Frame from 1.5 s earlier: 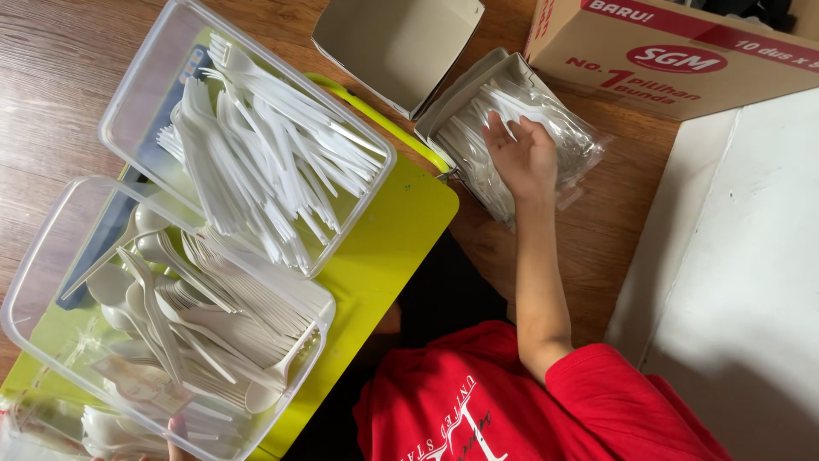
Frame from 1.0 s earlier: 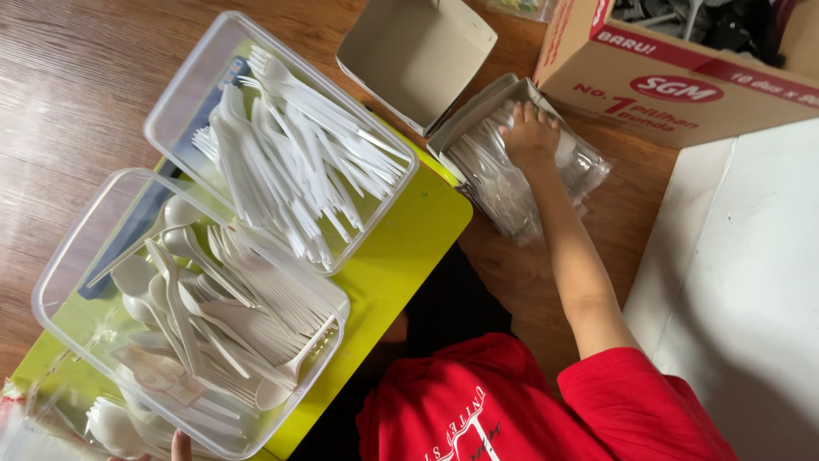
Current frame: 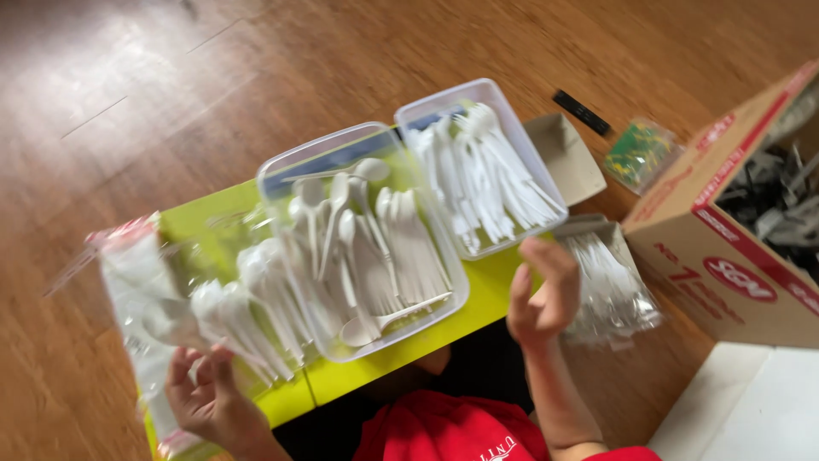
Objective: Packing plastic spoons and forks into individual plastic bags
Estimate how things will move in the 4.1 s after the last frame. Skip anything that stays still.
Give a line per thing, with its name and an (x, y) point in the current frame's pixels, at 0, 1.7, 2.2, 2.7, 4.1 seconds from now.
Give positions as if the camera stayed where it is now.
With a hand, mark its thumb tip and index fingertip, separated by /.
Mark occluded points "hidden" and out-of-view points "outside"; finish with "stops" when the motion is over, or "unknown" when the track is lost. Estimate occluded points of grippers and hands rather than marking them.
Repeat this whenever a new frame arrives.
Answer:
bagged white spoon and fork set: (186, 333) (686, 255) (620, 263) (638, 262) hidden
bagged white spoon and fork set: (220, 320) (220, 320) (220, 320) (220, 320) (396, 383)
left hand: (221, 351)/(182, 353) (259, 317)/(213, 315) unknown
right hand: (532, 266)/(529, 251) (675, 281)/(674, 274) (612, 279)/(604, 280) (585, 290)/(611, 273) (387, 396)/(375, 375)

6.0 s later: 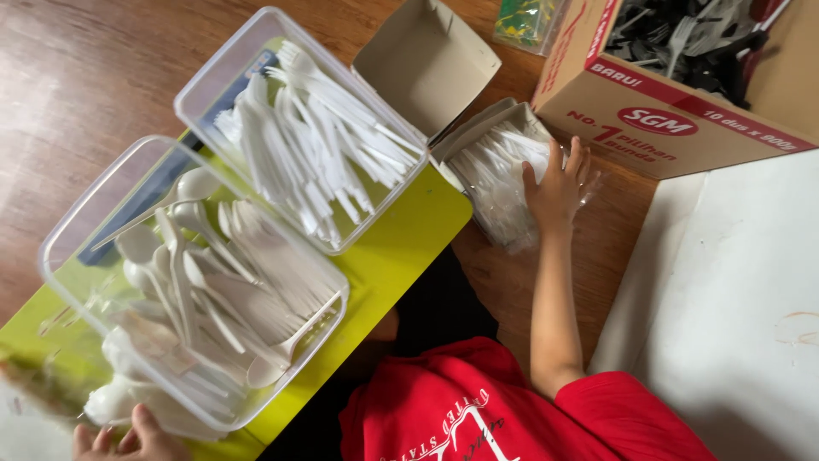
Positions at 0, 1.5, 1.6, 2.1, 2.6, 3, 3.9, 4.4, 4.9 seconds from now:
bagged white spoon and fork set: hidden outside outside (615, 132) (556, 165) (537, 156) hidden hidden hidden
bagged white spoon and fork set: (147, 402) (147, 402) (147, 402) (147, 402) hidden hidden outside outside outside
bagged white spoon and fork set: (105, 429) (105, 429) (105, 429) hidden hidden hidden outside outside outside
left hand: (142, 408)/(86, 426) outside outside (142, 415)/(71, 436) (153, 389)/(91, 413) (151, 395)/(80, 426) outside outside outside
right hand: (526, 161)/(552, 141) outside outside (622, 178)/(616, 156) (563, 171)/(572, 173) (529, 174)/(523, 171) (317, 352)/(312, 338) outside outside/(118, 446)

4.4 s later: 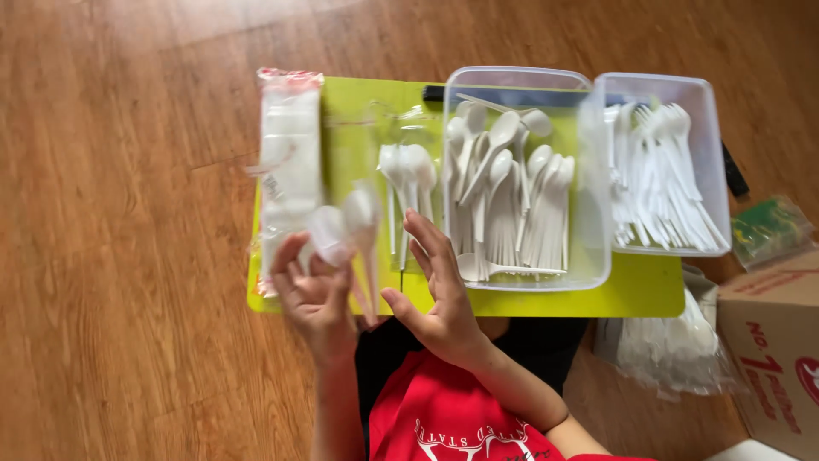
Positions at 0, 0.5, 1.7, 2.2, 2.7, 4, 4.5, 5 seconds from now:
bagged white spoon and fork set: (330, 241) (426, 273) (734, 349) (725, 331) hidden hidden hidden hidden
bagged white spoon and fork set: (363, 230) (382, 287) hidden hidden (360, 253) (629, 323) (746, 339) (745, 330)
left hand: (349, 262)/(290, 243) (381, 307)/(351, 275) unknown
right hand: (388, 291)/(415, 220) (432, 286)/(445, 217) (741, 364)/(726, 363) (695, 329)/(653, 321) (752, 337)/(754, 316) (623, 328)/(641, 332) (754, 361)/(746, 353) (688, 324)/(678, 315)

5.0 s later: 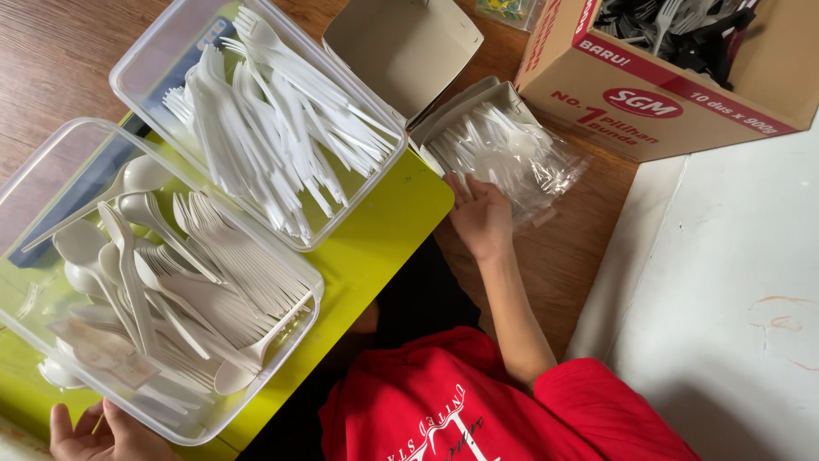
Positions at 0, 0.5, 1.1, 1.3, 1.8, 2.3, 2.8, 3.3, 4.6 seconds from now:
bagged white spoon and fork set: (70, 374) (70, 374) (85, 418) outside outside (496, 305) (556, 152) (546, 138) hidden
left hand: (107, 401)/(56, 414) (113, 404)/(62, 415) (112, 442)/(75, 443) outside outside (406, 365)/(425, 352) (555, 185)/(553, 137) (533, 174)/(538, 147) (497, 247)/(487, 208)
right hand: (473, 183)/(469, 173) (488, 167)/(501, 153) outside outside outside (521, 316)/(522, 283) (569, 170)/(568, 173) (561, 197)/(547, 175) (490, 168)/(532, 120)

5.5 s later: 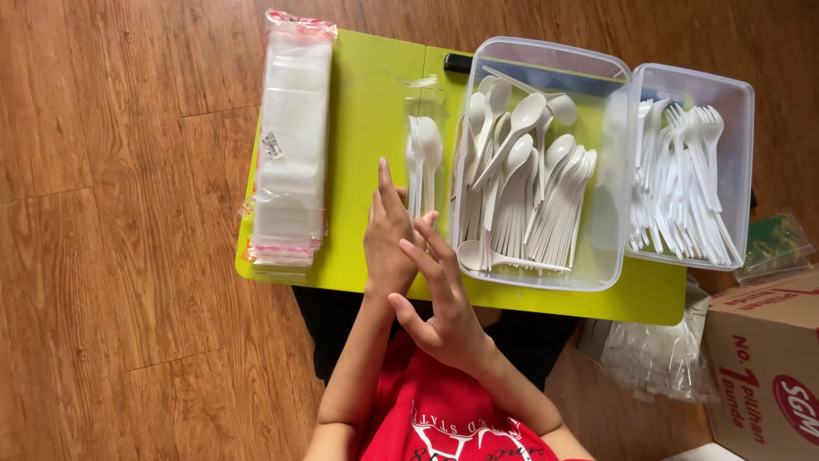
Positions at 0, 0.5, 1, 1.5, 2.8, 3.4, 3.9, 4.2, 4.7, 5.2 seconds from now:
bagged white spoon and fork set: (430, 156) (381, 175) (628, 354) (717, 444) (679, 340) hidden hidden hidden hidden hidden
bagged white spoon and fork set: (415, 160) (405, 182) (599, 311) (730, 404) (691, 342) hidden hidden hidden hidden hidden
left hand: (432, 214)/(383, 160) (395, 249)/(380, 210) (575, 353)/(604, 334) (721, 414)/(743, 386) (720, 324)/(720, 314) (700, 328)/(701, 303) (704, 336)/(705, 317) (692, 340)/(697, 327) (712, 370)/(726, 345) (720, 353)/(730, 331)
right hand: (393, 294)/(401, 243) (390, 292)/(431, 224) (687, 376)/(700, 331) (766, 456)/(770, 445) (739, 390)/(744, 397) (736, 398)/(743, 403) (695, 350)/(702, 340) (718, 353)/(722, 345) (735, 378)/(736, 369) (728, 401)/(717, 395)

